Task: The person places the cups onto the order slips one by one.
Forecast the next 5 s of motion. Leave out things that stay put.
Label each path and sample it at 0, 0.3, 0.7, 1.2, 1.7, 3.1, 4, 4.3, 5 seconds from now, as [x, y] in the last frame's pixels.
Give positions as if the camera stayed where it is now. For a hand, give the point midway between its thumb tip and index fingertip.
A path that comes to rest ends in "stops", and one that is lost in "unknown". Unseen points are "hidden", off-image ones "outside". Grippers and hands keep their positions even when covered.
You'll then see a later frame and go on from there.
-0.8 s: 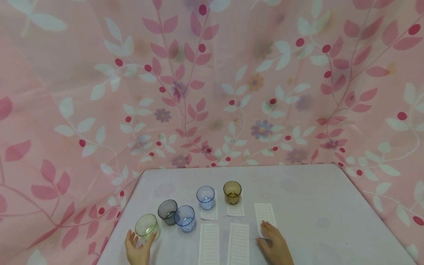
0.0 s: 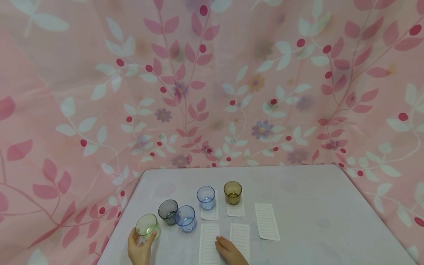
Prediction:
light green glass cup: [147, 227] [147, 227] [147, 227] [147, 227] [147, 227] [145, 227] [164, 224] [179, 224] [198, 225]
left hand: [140, 232] [140, 232] [141, 232] [141, 232] [141, 232] [139, 229] [161, 226] [175, 226] [195, 225]

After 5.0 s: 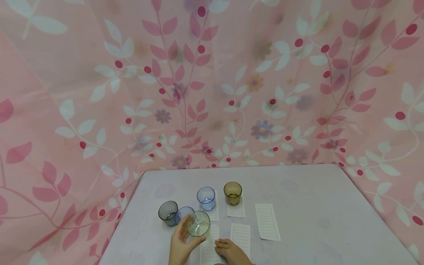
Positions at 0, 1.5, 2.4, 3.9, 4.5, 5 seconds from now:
light green glass cup: [198, 225] [208, 227] stops
left hand: [195, 225] [205, 227] [206, 227] [186, 230] [168, 228] [165, 223]
right hand: [211, 259] [211, 259] [213, 261] [228, 259] outside [239, 264]

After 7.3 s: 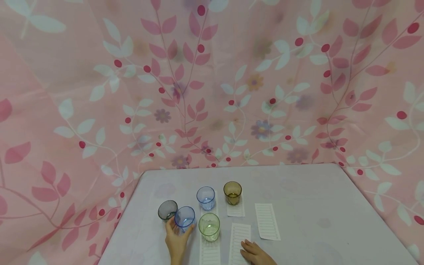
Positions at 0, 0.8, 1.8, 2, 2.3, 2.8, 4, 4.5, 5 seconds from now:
blue glass cup: [185, 219] [181, 219] [178, 211] [181, 208] [186, 204] [198, 199] [224, 204] [229, 207] [235, 213]
left hand: [182, 223] [178, 224] [173, 214] [177, 212] [181, 208] [194, 203] [220, 206] [225, 208] [232, 212]

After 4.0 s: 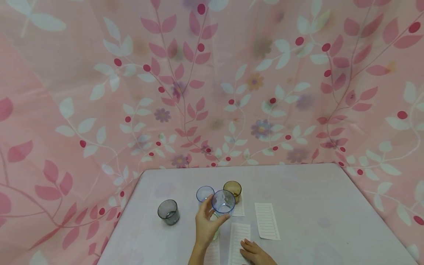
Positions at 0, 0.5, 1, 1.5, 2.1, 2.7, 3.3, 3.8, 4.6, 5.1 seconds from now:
blue glass cup: [223, 203] [229, 206] [235, 212] [236, 218] [240, 222] stops
left hand: [219, 205] [225, 208] [231, 212] [234, 219] [236, 224] stops

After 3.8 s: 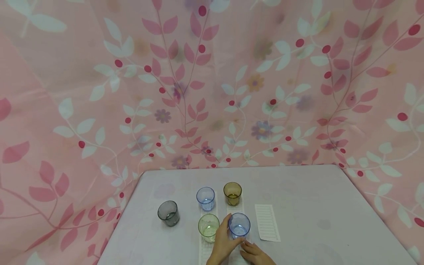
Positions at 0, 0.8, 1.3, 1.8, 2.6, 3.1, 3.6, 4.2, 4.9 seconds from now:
right hand: [239, 263] [240, 263] [239, 258] [260, 234] [268, 228] stops

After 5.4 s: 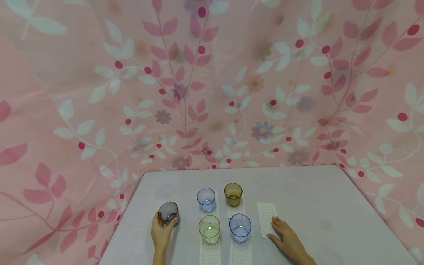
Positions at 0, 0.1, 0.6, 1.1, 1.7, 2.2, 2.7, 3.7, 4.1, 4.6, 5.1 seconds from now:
dark gray glass cup: [168, 213] [168, 213] [168, 213] [169, 212] [172, 201] [178, 194] [189, 188] [216, 185] [226, 184] [242, 186] [251, 190]
left hand: [164, 216] [164, 216] [164, 216] [165, 215] [167, 204] [173, 195] [184, 189] [212, 185] [222, 184] [238, 186] [247, 188]

